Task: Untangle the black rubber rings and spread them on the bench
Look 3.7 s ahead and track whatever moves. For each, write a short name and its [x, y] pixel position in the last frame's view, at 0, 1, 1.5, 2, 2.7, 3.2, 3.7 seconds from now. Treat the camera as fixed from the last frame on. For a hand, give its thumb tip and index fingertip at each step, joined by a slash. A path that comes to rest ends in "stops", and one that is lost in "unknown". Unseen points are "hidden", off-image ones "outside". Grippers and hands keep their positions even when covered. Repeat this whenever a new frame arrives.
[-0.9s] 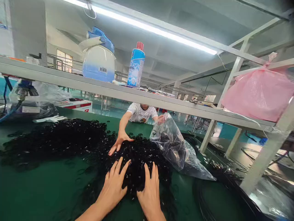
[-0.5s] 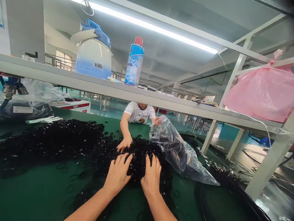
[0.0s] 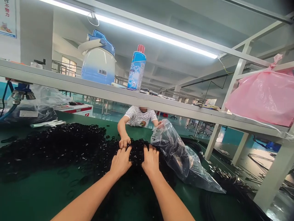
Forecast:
large pile of black rubber rings: [137, 157] [123, 174] [131, 193] stops
left hand: [129, 161]/[132, 146] [115, 168]/[115, 163] unknown
right hand: [147, 161]/[145, 145] [138, 189]/[131, 163] outside outside outside outside outside/[170, 195]

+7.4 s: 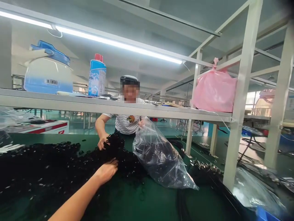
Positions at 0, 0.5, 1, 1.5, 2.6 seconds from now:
large pile of black rubber rings: [115, 166] [104, 179] stops

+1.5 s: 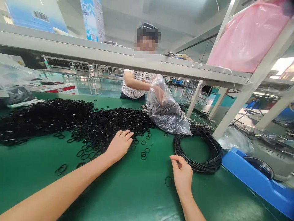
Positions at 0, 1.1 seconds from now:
left hand: [130, 142]/[136, 143] outside/[48, 211]
right hand: [175, 159]/[170, 158] [163, 170]/[158, 170]

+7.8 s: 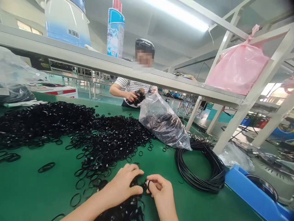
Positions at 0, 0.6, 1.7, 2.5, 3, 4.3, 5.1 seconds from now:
handful of black rubber rings: [126, 200] [116, 205] stops
black rubber ring: [149, 185] [138, 179] [140, 181] [151, 175] hidden hidden hidden
black rubber ring: hidden [135, 176] [136, 179] [127, 166] [131, 167] hidden hidden
tangled black rubber rings: hidden hidden hidden [138, 187] [141, 186] [139, 176] [136, 180]
left hand: [140, 185]/[143, 179] [137, 174]/[141, 173] [136, 178]/[140, 182] [127, 164]/[129, 168] [131, 167]/[134, 165] [140, 176]/[140, 175] [139, 176]/[142, 176]
right hand: [148, 181]/[147, 179] [141, 182]/[139, 176] [143, 182]/[140, 182] [153, 172]/[150, 174] [146, 183]/[141, 184] [142, 179]/[139, 178] [140, 180]/[138, 182]

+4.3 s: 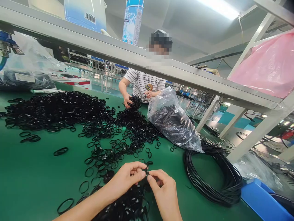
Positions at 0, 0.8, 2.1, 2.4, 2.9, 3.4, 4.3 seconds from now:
tangled black rubber rings: [146, 173] [143, 176] [140, 168] [142, 173] [146, 172] [145, 169] [144, 175]
left hand: [147, 173]/[147, 172] [147, 173]/[150, 174] [144, 167]/[144, 166] [143, 174]/[143, 169] [145, 175]/[146, 167] [147, 175]/[145, 169] [144, 178]/[142, 170]
right hand: [149, 176]/[145, 174] [147, 178]/[145, 179] [154, 173]/[153, 166] [142, 178]/[142, 179] [148, 174]/[147, 177] [158, 168]/[157, 163] [149, 177]/[145, 180]

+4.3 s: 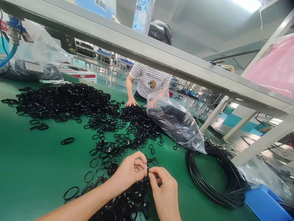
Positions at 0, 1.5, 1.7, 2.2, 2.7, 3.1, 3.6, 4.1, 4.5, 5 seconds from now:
tangled black rubber rings: [147, 170] [139, 147] hidden hidden hidden hidden hidden hidden hidden hidden
tangled black rubber rings: hidden hidden hidden hidden [144, 163] [145, 160] [142, 155] [144, 157] hidden hidden
left hand: [147, 173]/[146, 165] [137, 153]/[141, 147] [132, 152]/[141, 149] [135, 157]/[140, 161] [146, 159]/[146, 161] [147, 160]/[144, 163] [143, 152]/[142, 155] [144, 157]/[143, 151] [145, 161]/[149, 158] [151, 168]/[152, 173]
right hand: [152, 173]/[148, 175] [161, 170]/[159, 175] [155, 179]/[152, 184] [164, 171]/[153, 166] [163, 168]/[157, 167] [162, 166]/[161, 172] [167, 166]/[164, 171] [156, 172]/[150, 167] [158, 166]/[155, 173] [152, 171]/[154, 171]

